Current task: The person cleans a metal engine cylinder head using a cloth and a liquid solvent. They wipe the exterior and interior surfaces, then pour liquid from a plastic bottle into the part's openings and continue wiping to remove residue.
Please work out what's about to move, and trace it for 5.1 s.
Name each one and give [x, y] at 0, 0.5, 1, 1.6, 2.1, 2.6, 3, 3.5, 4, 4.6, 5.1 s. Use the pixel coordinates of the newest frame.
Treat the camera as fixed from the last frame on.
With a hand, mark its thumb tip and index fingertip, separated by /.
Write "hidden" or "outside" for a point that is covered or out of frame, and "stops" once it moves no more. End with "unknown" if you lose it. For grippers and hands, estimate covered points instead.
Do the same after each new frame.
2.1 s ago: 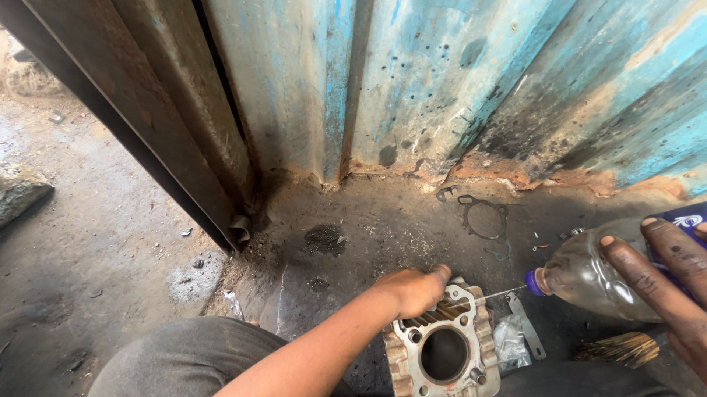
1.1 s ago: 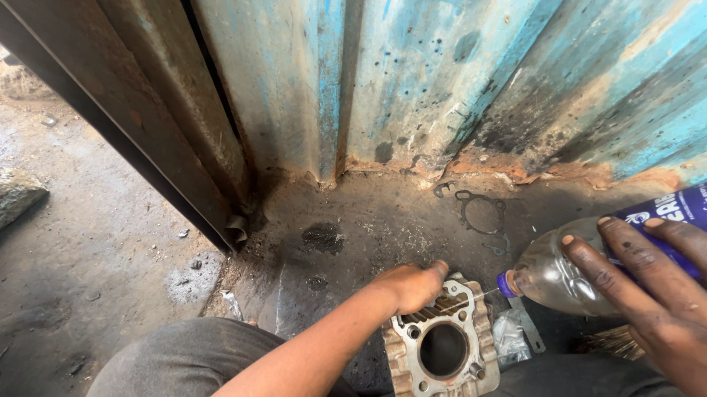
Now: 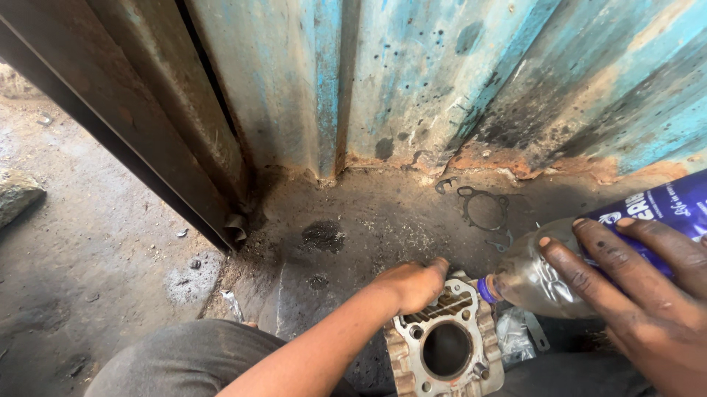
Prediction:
metal engine cylinder head: [445, 343] [442, 342] [448, 326] [448, 334] [447, 333] [448, 333] [446, 335] [448, 338] stops
plastic bottle with purple label: [610, 251] [603, 261] [602, 273] [606, 285] [594, 283] [594, 283] [601, 287] [617, 278] [610, 277] [599, 277] [596, 272]
left hand: [441, 265]/[431, 279] [429, 282]/[430, 286] [448, 276]/[425, 289] [449, 317]/[436, 275] [442, 313]/[440, 268] [443, 315]/[443, 274] [438, 310]/[437, 266] [432, 310]/[441, 275] [427, 315]/[438, 276] stops
right hand: [612, 294]/[550, 234] [576, 301]/[550, 259] [564, 329]/[559, 281] [571, 334]/[566, 313] [559, 335]/[558, 304] [568, 333]/[561, 310] [575, 345]/[566, 319] [604, 323]/[575, 288] [600, 318]/[569, 280] [592, 319]/[553, 274] [587, 324]/[547, 273]

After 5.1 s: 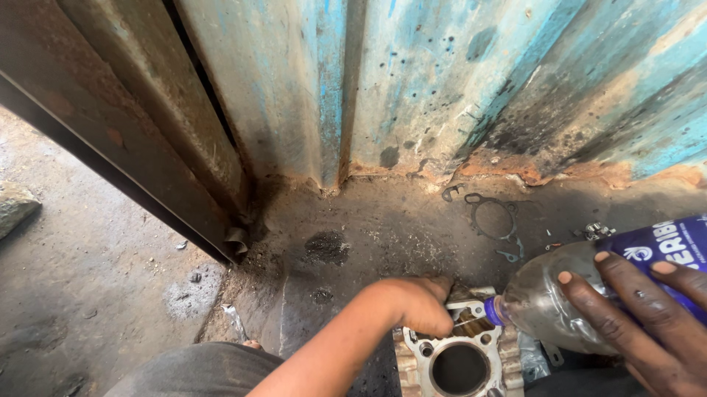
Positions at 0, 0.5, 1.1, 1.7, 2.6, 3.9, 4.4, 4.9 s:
plastic bottle with purple label: [616, 287] [620, 287] [629, 289] [639, 296] [663, 300] [657, 292] [651, 296] [661, 289]
left hand: [437, 333]/[443, 283] [439, 338]/[444, 299] [460, 339]/[446, 292] [455, 331]/[452, 285] [481, 331]/[444, 279] [489, 327]/[444, 282] [470, 330]/[443, 288] [476, 323]/[440, 284]
right hand: [608, 341]/[564, 288] [600, 334]/[571, 285] [621, 345]/[576, 278] [625, 340]/[583, 281] [646, 335]/[600, 281] [650, 330]/[599, 273] [651, 339]/[590, 275] [636, 322]/[599, 279]

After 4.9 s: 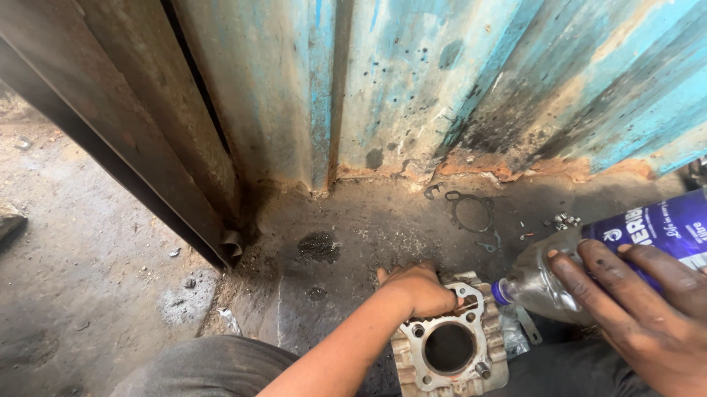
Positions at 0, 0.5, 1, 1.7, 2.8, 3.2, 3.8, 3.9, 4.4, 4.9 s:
metal engine cylinder head: [449, 341] [448, 343] [449, 341] [448, 342] [443, 334] [445, 319] [442, 301] [444, 296] [447, 299] [442, 316]
plastic bottle with purple label: [613, 257] [610, 260] [603, 258] [574, 252] [548, 220] stops
left hand: [462, 304]/[428, 274] [442, 313]/[436, 291] [427, 316]/[438, 282] [430, 320]/[434, 273] [449, 238]/[413, 259] [428, 227]/[409, 237] [410, 260]/[394, 284] [420, 261]/[399, 276] [447, 266]/[401, 270] [449, 261]/[420, 282]
right hand: [596, 288]/[563, 253] [594, 291]/[555, 255] [579, 287]/[543, 253] [548, 288]/[515, 257] [452, 252]/[435, 269] [438, 275]/[412, 277] [420, 285]/[421, 296] [421, 285]/[408, 286] [419, 254]/[415, 267] [413, 258]/[407, 263]

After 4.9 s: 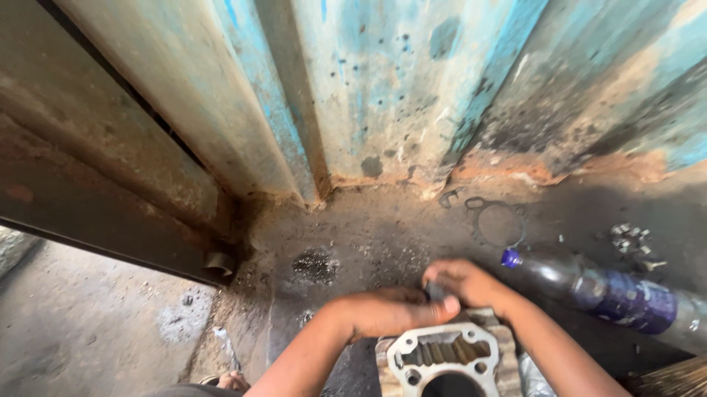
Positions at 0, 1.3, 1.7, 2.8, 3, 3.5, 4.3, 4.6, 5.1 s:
metal engine cylinder head: [449, 373] [447, 374] [450, 354] [455, 338] [455, 338] [455, 338] [455, 338] [459, 352] [456, 348]
grey cloth: [439, 293] [486, 244] [522, 239] [497, 280] [507, 280] [525, 252] [493, 250] [504, 291] [524, 357]
left hand: [454, 306]/[429, 317] [406, 382]/[393, 327] [422, 340]/[406, 316] [457, 307]/[483, 261] [469, 295]/[476, 250] [467, 278]/[464, 222] [463, 275]/[474, 244] [429, 280]/[431, 251] [467, 283]/[449, 272]
right hand: [429, 278]/[424, 282] [510, 219]/[493, 209] [563, 230]/[545, 201] [556, 276]/[506, 249] [563, 285]/[491, 232] [535, 243]/[514, 234] [480, 251]/[475, 262] [476, 294]/[493, 276] [504, 369]/[498, 329]

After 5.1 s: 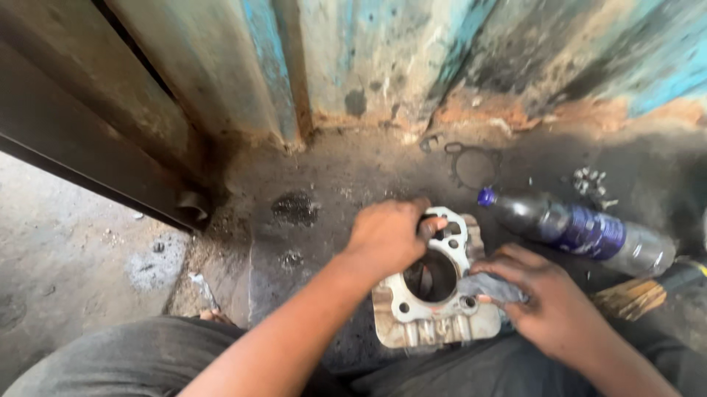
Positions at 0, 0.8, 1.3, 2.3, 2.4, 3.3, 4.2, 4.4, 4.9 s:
metal engine cylinder head: [433, 278] [436, 286] [439, 284] [434, 291] [432, 295] [445, 298] [445, 284] [447, 281] [447, 277]
grey cloth: [493, 288] [485, 292] [496, 290] [488, 286] [476, 258] [489, 297] [521, 289] [467, 338] [482, 340]
left hand: [444, 223]/[426, 216] [444, 226]/[430, 225] [446, 225]/[432, 221] [447, 225]/[428, 225] [444, 233]/[426, 231] [404, 247]/[380, 249] [403, 235]/[386, 227] [403, 229]/[384, 224] [403, 229]/[383, 221]
right hand: [474, 299]/[470, 265] [480, 300]/[467, 271] [481, 300]/[479, 274] [481, 292]/[484, 263] [475, 268]/[483, 241] [491, 320]/[490, 276] [494, 307]/[506, 277] [463, 347]/[469, 311] [469, 345]/[479, 311]

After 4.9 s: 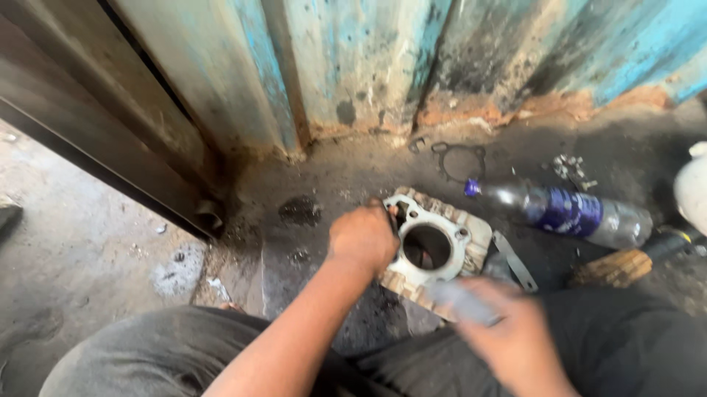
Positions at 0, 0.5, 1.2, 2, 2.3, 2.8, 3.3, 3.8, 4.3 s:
metal engine cylinder head: [429, 250] [427, 252] [430, 254] [432, 257] [431, 258] [434, 249] [440, 244] [436, 237] [438, 248]
grey cloth: [463, 301] [480, 255] [462, 278] [483, 288] [486, 286] [499, 306] [521, 268] [516, 249] [461, 302]
left hand: [391, 217]/[374, 212] [389, 219]/[374, 219] [393, 220]/[375, 219] [396, 219]/[377, 222] [395, 221]/[376, 222] [392, 223]/[378, 225] [383, 232]/[342, 218] [391, 228]/[371, 234] [393, 237]/[372, 240]
right hand: [452, 305]/[459, 277] [464, 266]/[461, 268] [459, 289]/[449, 262] [467, 289]/[453, 275] [469, 291]/[455, 275] [487, 287]/[480, 271] [515, 260]/[519, 242] [506, 257]/[500, 238] [461, 290]/[460, 274]

